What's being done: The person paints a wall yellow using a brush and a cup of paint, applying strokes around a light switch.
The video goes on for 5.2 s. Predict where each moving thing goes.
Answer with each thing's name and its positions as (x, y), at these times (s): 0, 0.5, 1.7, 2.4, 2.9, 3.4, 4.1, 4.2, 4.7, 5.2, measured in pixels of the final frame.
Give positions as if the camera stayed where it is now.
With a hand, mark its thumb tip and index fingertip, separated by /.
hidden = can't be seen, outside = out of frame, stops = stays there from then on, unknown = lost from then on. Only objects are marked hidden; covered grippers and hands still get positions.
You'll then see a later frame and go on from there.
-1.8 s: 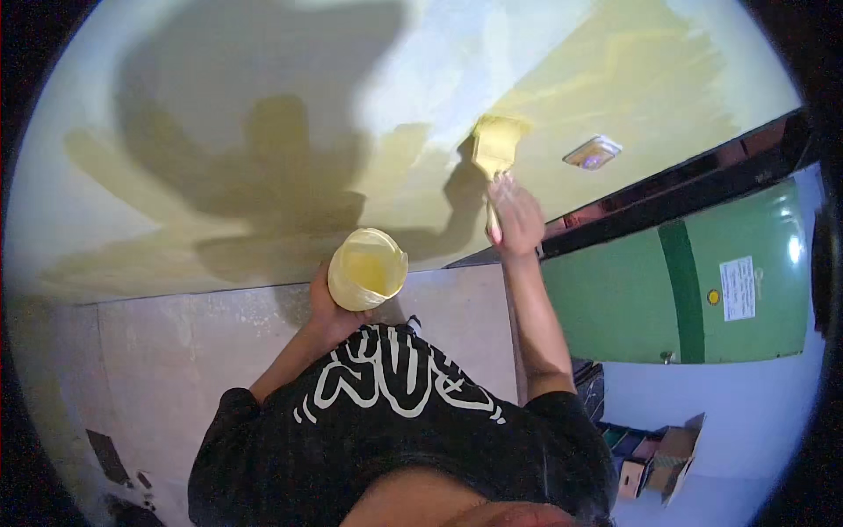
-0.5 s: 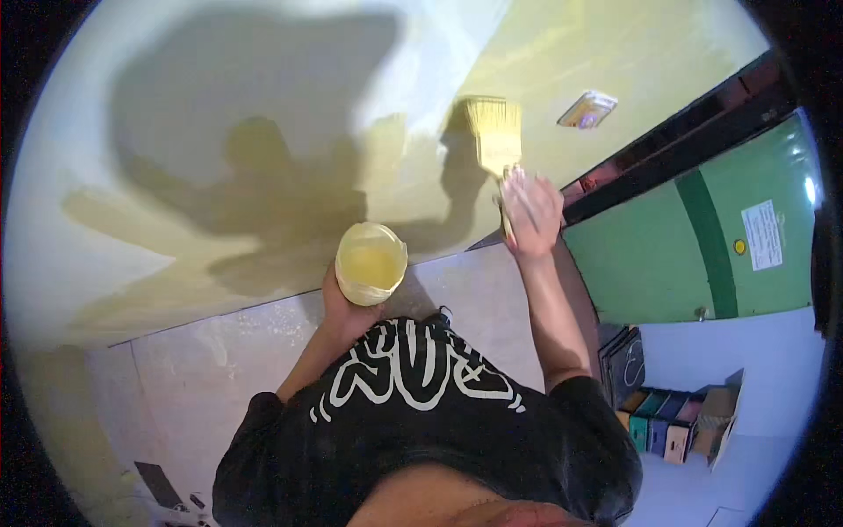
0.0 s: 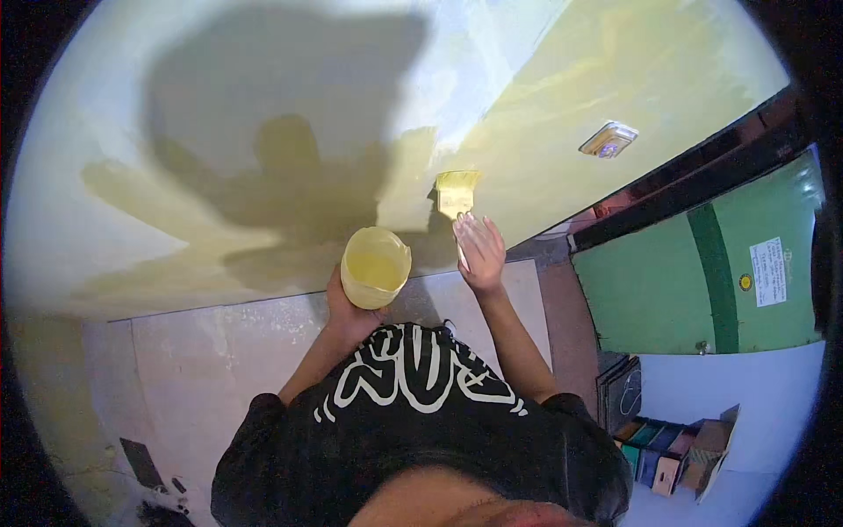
paintbrush with red-tipped handle: (456, 211) (587, 74) (475, 199) (484, 277) (422, 298) (419, 292) (379, 304) (369, 310) (373, 285) (399, 269)
plastic cup of yellow paint: (375, 267) (378, 261) (373, 275) (387, 285) (380, 291) (371, 287) (340, 298) (331, 296) (341, 283) (365, 274)
left hand: (346, 258)/(379, 252) (347, 251)/(379, 246) (347, 263)/(380, 257) (347, 256)/(383, 253) (336, 251)/(369, 246) (325, 250)/(355, 242) (288, 266)/(316, 252) (277, 266)/(307, 253) (278, 256)/(314, 243) (309, 247)/(342, 242)
right hand: (465, 242)/(458, 225) (580, 139)/(577, 106) (480, 226)/(477, 208) (515, 295)/(526, 275) (429, 300)/(439, 288) (422, 296)/(432, 285) (381, 311)/(393, 301) (376, 317)/(388, 307) (410, 278)/(410, 275) (442, 265)/(430, 264)

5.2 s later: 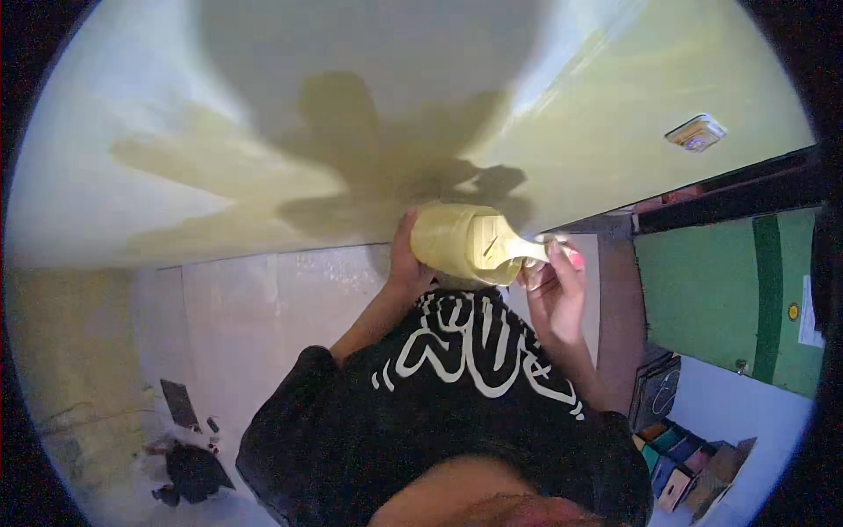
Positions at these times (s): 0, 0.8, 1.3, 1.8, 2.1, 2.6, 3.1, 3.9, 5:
paintbrush with red-tipped handle: (510, 245) (512, 272) (536, 279) (555, 267) (579, 214) hidden (631, 101) (598, 130) (571, 169)
plastic cup of yellow paint: (462, 242) (461, 245) (480, 249) (479, 238) (473, 221) (465, 220) (462, 222) (465, 228) (450, 238)
left hand: (406, 212)/(438, 207) (419, 214)/(457, 215) (442, 215)/(476, 220) (448, 219)/(478, 219) (441, 205)/(472, 208) (437, 205)/(469, 202) (430, 206)/(463, 205) (435, 210)/(469, 208) (417, 231)/(453, 219)
right hand: (553, 246)/(540, 244) (511, 287)/(531, 275) (535, 305)/(544, 277) (562, 287)/(567, 262) (590, 237)/(596, 214) unknown

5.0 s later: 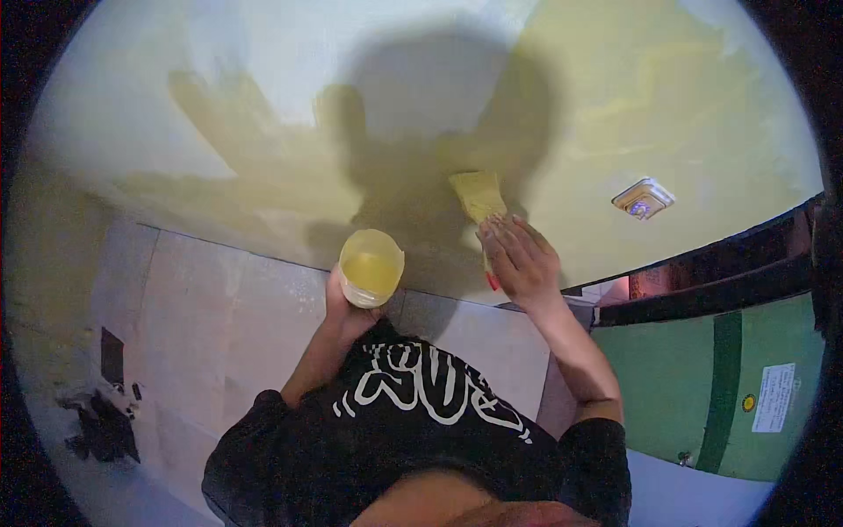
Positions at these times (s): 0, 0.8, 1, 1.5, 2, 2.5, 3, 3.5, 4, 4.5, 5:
paintbrush with red-tipped handle: (486, 215) (528, 215) (554, 220) (644, 160) (538, 207) (630, 154) (628, 101) (594, 146) (619, 110) (524, 176) (425, 249)
plastic cup of yellow paint: (370, 267) (374, 239) (384, 228) (354, 237) (375, 238) (351, 243) (349, 235) (352, 239) (361, 239) (367, 250) (386, 266)
left hand: (342, 253)/(378, 251) (358, 215)/(387, 218) (372, 214)/(393, 219) (346, 225)/(368, 225) (357, 219)/(387, 222) (336, 227)/(368, 231) (337, 222)/(361, 227) (352, 236)/(367, 237) (347, 222)/(371, 230) (347, 230)/(374, 234) (367, 231)/(394, 244)
right hand: (495, 248)/(491, 227) (532, 235)/(530, 223) (549, 240)/(552, 233) (633, 159)/(646, 156) (538, 227)/(540, 218) (639, 176)/(646, 171) (640, 119)/(639, 122) (598, 153)/(596, 159) (601, 126)/(614, 124) (530, 191)/(530, 192) (438, 246)/(443, 246)

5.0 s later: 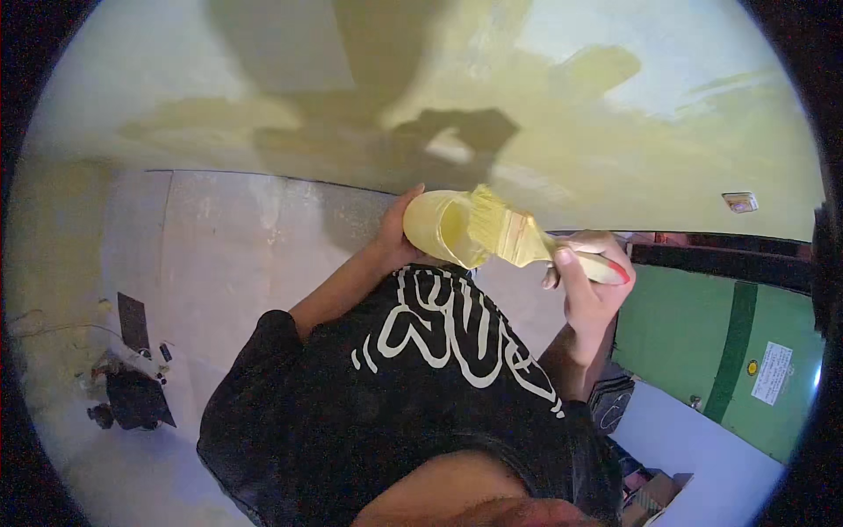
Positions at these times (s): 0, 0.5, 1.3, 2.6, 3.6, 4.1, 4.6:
paintbrush with red-tipped handle: (540, 245) (488, 239) (487, 240) (483, 250) (488, 255) (487, 252) (483, 251)
right hand: (560, 246)/(564, 244) (490, 243)/(496, 230) (507, 254)/(516, 245) (515, 285)/(528, 275) (505, 290)/(522, 272) (503, 287)/(518, 272) (497, 284)/(510, 267)

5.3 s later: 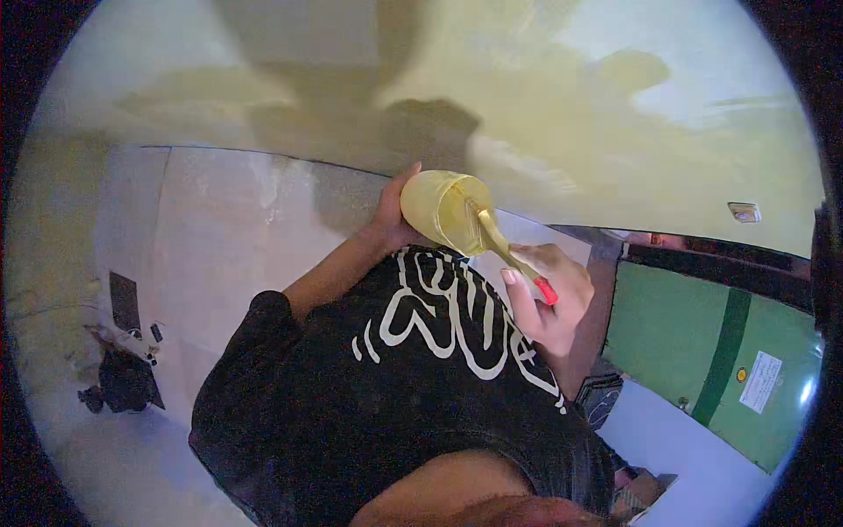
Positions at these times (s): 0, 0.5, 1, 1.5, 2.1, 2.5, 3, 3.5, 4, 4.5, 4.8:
paintbrush with red-tipped handle: (493, 233) (491, 234) (496, 239) (499, 249) (508, 257) (511, 248) (515, 245) (504, 258) (477, 255) (477, 257) (498, 236)
plastic cup of yellow paint: (445, 211) (445, 212) (446, 215) (445, 218) (454, 229) (465, 234) (469, 234) (461, 234) (450, 232) (433, 231) (426, 218)
left hand: (414, 162)/(451, 179) (416, 165)/(453, 182) (417, 167)/(453, 184) (416, 169)/(453, 187) (423, 172)/(457, 191) (440, 181)/(465, 199) (442, 184)/(467, 204) (431, 182)/(460, 201) (412, 190)/(443, 203) (400, 188)/(435, 200) (398, 181)/(435, 194)
right hand: (505, 270)/(517, 249) (501, 272)/(516, 248) (507, 274)/(520, 254) (511, 278)/(522, 263) (538, 261)/(536, 261) (561, 241)/(547, 239) (566, 235)/(549, 232) (520, 289)/(523, 267) (479, 290)/(484, 284) (488, 287)/(497, 274) (536, 259)/(534, 255)

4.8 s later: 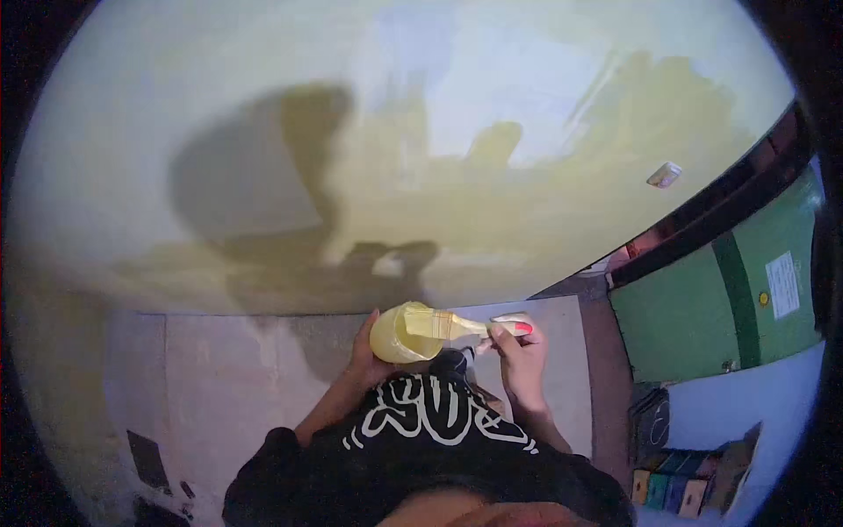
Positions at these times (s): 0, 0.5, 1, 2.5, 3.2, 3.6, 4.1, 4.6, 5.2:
paintbrush with red-tipped handle: (457, 324) (452, 328) (530, 239) (592, 48) (540, 174) (606, 67) (509, 200) (575, 48) (496, 210)
plastic cup of yellow paint: (406, 333) (387, 335) (392, 323) (378, 313) (374, 319) (372, 317) (375, 303) (382, 304) (388, 302)
left hand: (373, 311)/(406, 312) (358, 311)/(394, 315) (351, 305)/(389, 304) (344, 292)/(381, 295) (347, 306)/(379, 304) (347, 302)/(379, 300) (348, 288)/(385, 289) (359, 288)/(391, 284) (377, 293)/(399, 292)
right hand: (493, 328)/(491, 326) (485, 329)/(471, 326) (552, 279)/(552, 258) (593, 103)/(597, 70) (548, 210)/(547, 193) (600, 119)/(610, 92) (506, 230)/(511, 215) (570, 117)/(578, 83) (499, 245)/(500, 230)

